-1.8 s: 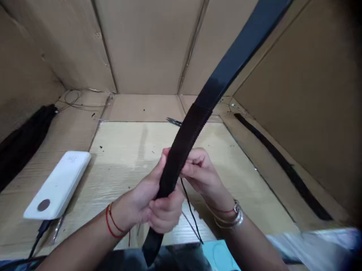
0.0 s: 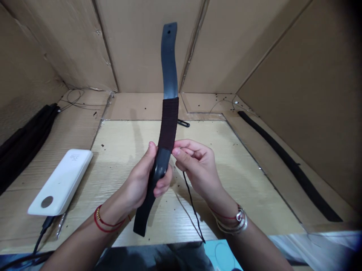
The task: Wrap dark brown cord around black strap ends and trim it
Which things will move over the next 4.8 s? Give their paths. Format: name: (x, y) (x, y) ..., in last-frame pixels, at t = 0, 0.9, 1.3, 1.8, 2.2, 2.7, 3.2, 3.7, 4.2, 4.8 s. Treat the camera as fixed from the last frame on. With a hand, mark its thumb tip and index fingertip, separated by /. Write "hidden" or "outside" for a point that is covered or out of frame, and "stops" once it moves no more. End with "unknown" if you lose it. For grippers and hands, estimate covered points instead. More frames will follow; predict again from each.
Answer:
black strap with cord-wrapped middle: (169, 129) (185, 131) (178, 131) (196, 141) (189, 131) (168, 126) (177, 138) (174, 128) (176, 129) (176, 126)
dark brown cord: (189, 196) (190, 193) (187, 196) (194, 217) (190, 196) (187, 192) (188, 201) (184, 194) (183, 198) (183, 192)
left hand: (156, 140)/(167, 176) (179, 154)/(173, 153) (172, 150)/(174, 138) (170, 153)/(168, 228) (164, 141)/(172, 164) (159, 139)/(162, 172) (159, 145)/(186, 192) (162, 142)/(162, 171) (160, 141)/(159, 179) (155, 140)/(167, 171)
right hand: (171, 148)/(171, 148) (173, 153)/(166, 153) (172, 150)/(165, 158) (183, 167)/(170, 151) (168, 155)/(166, 145) (172, 152)/(174, 153) (176, 161)/(164, 150) (170, 155)/(164, 143) (166, 156)/(161, 155) (170, 152)/(166, 150)

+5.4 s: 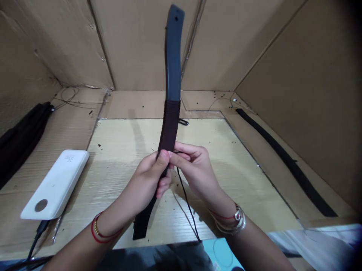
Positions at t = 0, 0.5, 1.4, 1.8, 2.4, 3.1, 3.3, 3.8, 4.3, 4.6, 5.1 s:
black strap with cord-wrapped middle: (170, 128) (173, 134) (177, 136) (192, 124) (195, 120) (185, 122) (197, 118) (202, 118) (202, 108) (208, 112) (193, 120)
dark brown cord: (185, 194) (186, 199) (181, 199) (188, 193) (184, 197) (183, 198) (184, 197) (186, 200) (190, 200) (190, 195) (189, 201)
left hand: (174, 147)/(176, 167) (155, 143)/(172, 184) (155, 140)/(171, 177) (164, 149)/(164, 162) (159, 146)/(162, 167) (179, 159)/(172, 170) (168, 148)/(164, 165) (163, 143)/(165, 170) (167, 146)/(174, 177) (174, 156)/(163, 155) (170, 151)/(171, 171)
right hand: (164, 154)/(163, 150) (171, 160)/(162, 156) (166, 160)/(162, 158) (174, 143)/(172, 137) (177, 147)/(172, 149) (175, 140)/(166, 141) (178, 141)/(170, 137) (177, 146)/(168, 146) (182, 148)/(171, 143) (179, 141)/(178, 150) (177, 147)/(168, 147)

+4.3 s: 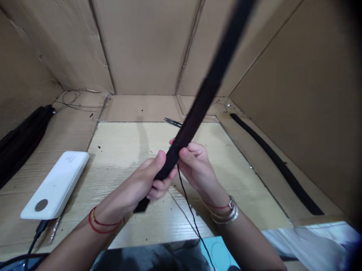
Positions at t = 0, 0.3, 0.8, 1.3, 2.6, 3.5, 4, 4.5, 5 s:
black strap with cord-wrapped middle: (197, 113) (202, 116) (189, 124) (192, 115) (195, 116) (178, 125) (193, 123) (189, 116) (189, 127)
left hand: (165, 147)/(172, 176) (171, 157)/(162, 156) (168, 151)/(169, 171) (179, 167)/(169, 173) (164, 145)/(167, 175) (174, 157)/(163, 161) (172, 153)/(164, 162) (167, 154)/(162, 158) (175, 156)/(178, 169)
right hand: (179, 148)/(169, 144) (177, 142)/(176, 152) (175, 148)/(167, 148) (172, 149)/(165, 142) (169, 153)/(161, 146) (167, 148)/(163, 153) (168, 151)/(164, 143) (173, 144)/(170, 148) (173, 146)/(165, 145)

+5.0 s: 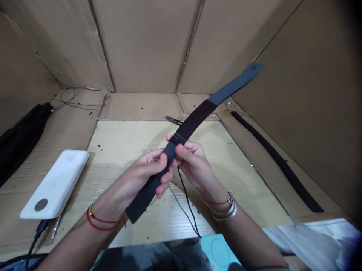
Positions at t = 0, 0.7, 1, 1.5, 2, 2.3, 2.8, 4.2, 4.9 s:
black strap with cord-wrapped middle: (191, 123) (178, 122) (169, 117) (170, 114) (173, 113) (183, 123) (193, 119) (188, 119) (183, 121)
left hand: (177, 154)/(179, 167) (170, 148)/(173, 164) (171, 151)/(175, 154) (164, 139)/(169, 165) (161, 136)/(167, 174) (157, 141)/(169, 191) (176, 152)/(176, 169) (171, 149)/(167, 169) (168, 155)/(160, 156)
right hand: (174, 144)/(167, 143) (173, 145)/(170, 152) (171, 145)/(165, 153) (171, 148)/(169, 155) (174, 148)/(173, 152) (177, 159)/(161, 153) (175, 143)/(164, 146) (168, 148)/(161, 145) (164, 150)/(160, 144)

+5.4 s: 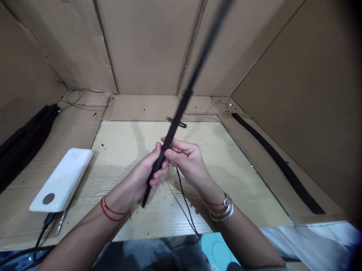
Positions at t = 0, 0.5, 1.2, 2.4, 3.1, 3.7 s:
black strap with cord-wrapped middle: (177, 119) (175, 127) (175, 140) (178, 144) (166, 113) (178, 119)
dark brown cord: (182, 192) (188, 192) (182, 192) (173, 167) (192, 185) (201, 199)
left hand: (162, 139)/(167, 167) (159, 146)/(153, 153) (161, 154)/(159, 157) (161, 155)/(159, 160) (151, 134)/(166, 139) (164, 143)/(168, 152)
right hand: (162, 152)/(158, 140) (167, 151)/(162, 153) (163, 158)/(156, 159) (179, 176)/(190, 192) (170, 154)/(164, 163) (170, 151)/(171, 151)

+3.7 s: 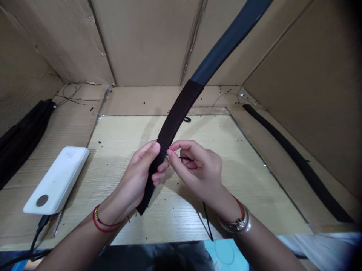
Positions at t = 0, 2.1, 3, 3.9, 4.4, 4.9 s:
black strap with cord-wrapped middle: (178, 113) (179, 132) (168, 101) (176, 115) (189, 119) (181, 115)
dark brown cord: (205, 211) (160, 166) (178, 188) (188, 200) (193, 212) (188, 198)
left hand: (163, 142)/(167, 153) (169, 157)/(159, 158) (150, 136)/(170, 141) (158, 143)/(166, 156) (161, 139)/(162, 171) (150, 135)/(169, 159)
right hand: (169, 151)/(170, 151) (154, 183)/(192, 202) (163, 149)/(181, 170) (163, 155)/(165, 157) (169, 152)/(171, 160) (169, 150)/(169, 148)

